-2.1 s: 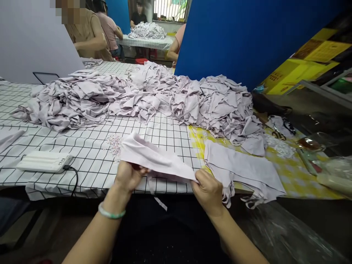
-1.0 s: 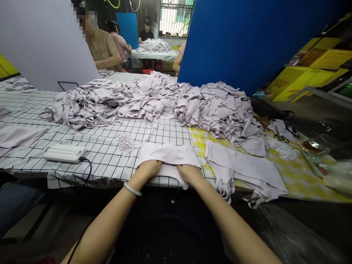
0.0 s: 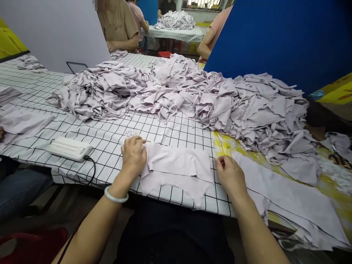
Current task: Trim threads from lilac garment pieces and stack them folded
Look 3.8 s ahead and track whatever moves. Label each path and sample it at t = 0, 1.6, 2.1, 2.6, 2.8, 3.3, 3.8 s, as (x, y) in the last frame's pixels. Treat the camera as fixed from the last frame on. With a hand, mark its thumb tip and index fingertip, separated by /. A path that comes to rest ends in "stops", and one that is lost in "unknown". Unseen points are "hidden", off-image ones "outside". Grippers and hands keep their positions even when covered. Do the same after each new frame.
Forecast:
lilac strapped bra top: (177, 170) (189, 168) (185, 173) (182, 171) (183, 170) (185, 170) (178, 161)
left hand: (144, 149)/(146, 147) (178, 175)/(191, 170) (211, 208)/(214, 209) (212, 207)/(215, 210) (213, 187)/(217, 188) (213, 207)/(204, 208) (193, 173)/(197, 175)
right hand: (213, 160)/(216, 165) (205, 218)/(203, 212) outside/(252, 256) (250, 172)/(239, 170) (226, 184)/(216, 187) (213, 209)/(208, 211) (207, 179)/(206, 184)

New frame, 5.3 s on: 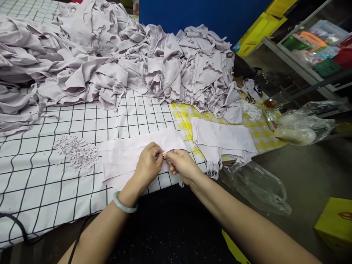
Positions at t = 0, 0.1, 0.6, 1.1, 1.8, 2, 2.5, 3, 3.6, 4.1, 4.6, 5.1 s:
lilac strapped bra top: (139, 153) (138, 153) (142, 156) (155, 172) (138, 175) (137, 174) (139, 175) (146, 159) (144, 156) (141, 155) (142, 159) (144, 162)
left hand: (160, 154)/(165, 157) (160, 154)/(165, 157) (172, 150)/(171, 135) (118, 175)/(128, 171) (127, 212)/(131, 212) (126, 212)/(130, 213) (127, 208)/(128, 214) (128, 169)/(135, 170) (130, 166)/(133, 170) (130, 165)/(133, 170) (130, 168)/(135, 166) (109, 151)/(102, 145)
right hand: (164, 154)/(168, 158) (165, 155)/(169, 159) (189, 200)/(187, 192) (148, 219)/(142, 205) (147, 195)/(137, 183) (132, 159)/(132, 157) (124, 215)/(132, 225) (138, 178)/(136, 185) (136, 166)/(134, 172) (135, 167)/(134, 173) (133, 184)/(132, 195) (177, 148)/(179, 145)

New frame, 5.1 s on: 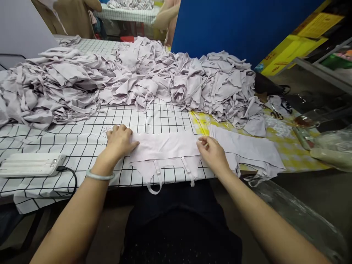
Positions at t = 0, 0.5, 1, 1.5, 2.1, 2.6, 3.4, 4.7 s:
lilac strapped bra top: (165, 152) (196, 147) (265, 146) (248, 147) (251, 145) stops
lilac strapped bra top: hidden hidden hidden hidden (156, 86) (169, 151) (226, 233) (174, 157)
right hand: (194, 145)/(196, 145) (247, 148)/(247, 142) (297, 143)/(298, 142) (262, 147)/(263, 137) (156, 90)/(155, 90) (183, 179)/(177, 179) (283, 184)/(275, 173) (223, 158)/(223, 165)

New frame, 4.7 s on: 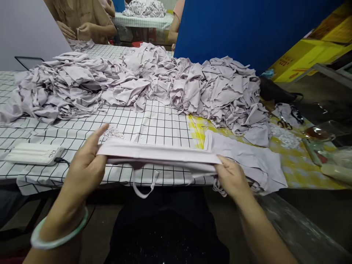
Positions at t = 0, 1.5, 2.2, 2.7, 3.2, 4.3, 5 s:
lilac strapped bra top: (159, 158) (161, 160) (159, 156) (160, 156) (166, 153) (165, 152) (164, 155)
left hand: (113, 151)/(116, 132) (131, 151)/(135, 140) (132, 152)/(126, 149) (148, 146)/(157, 140) (129, 136)/(132, 134) (133, 152)/(137, 151) (140, 147)/(149, 135)
right hand: (211, 163)/(211, 171) (193, 140)/(197, 136) (190, 150)/(191, 142) (182, 147)/(183, 140) (194, 140)/(201, 128) (198, 157)/(186, 145) (189, 141)/(189, 139)

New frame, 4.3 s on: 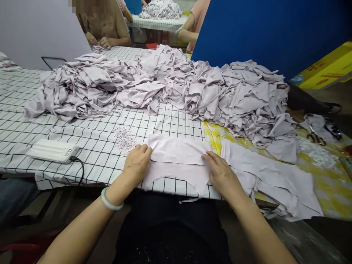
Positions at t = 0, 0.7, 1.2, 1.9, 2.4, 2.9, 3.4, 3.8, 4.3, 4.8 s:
lilac strapped bra top: (178, 159) (177, 163) (173, 163) (173, 166) (168, 163) (172, 166) (170, 156) (169, 154) (169, 153) (167, 158)
left hand: (145, 157)/(149, 156) (152, 152)/(162, 141) (196, 192)/(211, 195) (203, 200)/(207, 203) (196, 178)/(195, 175) (193, 195)/(192, 198) (185, 165)/(190, 168) (187, 163)/(189, 166) (187, 163)/(190, 166) (197, 163)/(201, 150)
right hand: (213, 168)/(201, 154) (205, 150)/(205, 148) (200, 205)/(195, 206) (231, 174)/(224, 169) (197, 178)/(194, 185) (196, 204)/(192, 208) (195, 171)/(194, 176) (194, 163)/(192, 167) (191, 163)/(191, 171) (211, 214)/(211, 210)

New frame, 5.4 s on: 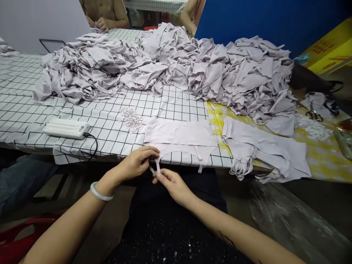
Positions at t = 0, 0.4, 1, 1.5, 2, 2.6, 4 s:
lilac strapped bra top: (179, 139) (175, 134) (173, 129) (175, 132) (178, 131) stops
left hand: (149, 159)/(161, 158) (158, 163)/(161, 165) (150, 146)/(155, 141) (163, 152)/(164, 156) (163, 136)/(166, 139) stops
right hand: (154, 173)/(152, 175) (173, 156)/(165, 151) (159, 129)/(157, 139) (166, 155)/(164, 162) (169, 139)/(168, 143) (169, 135)/(168, 138) (169, 133)/(169, 137)

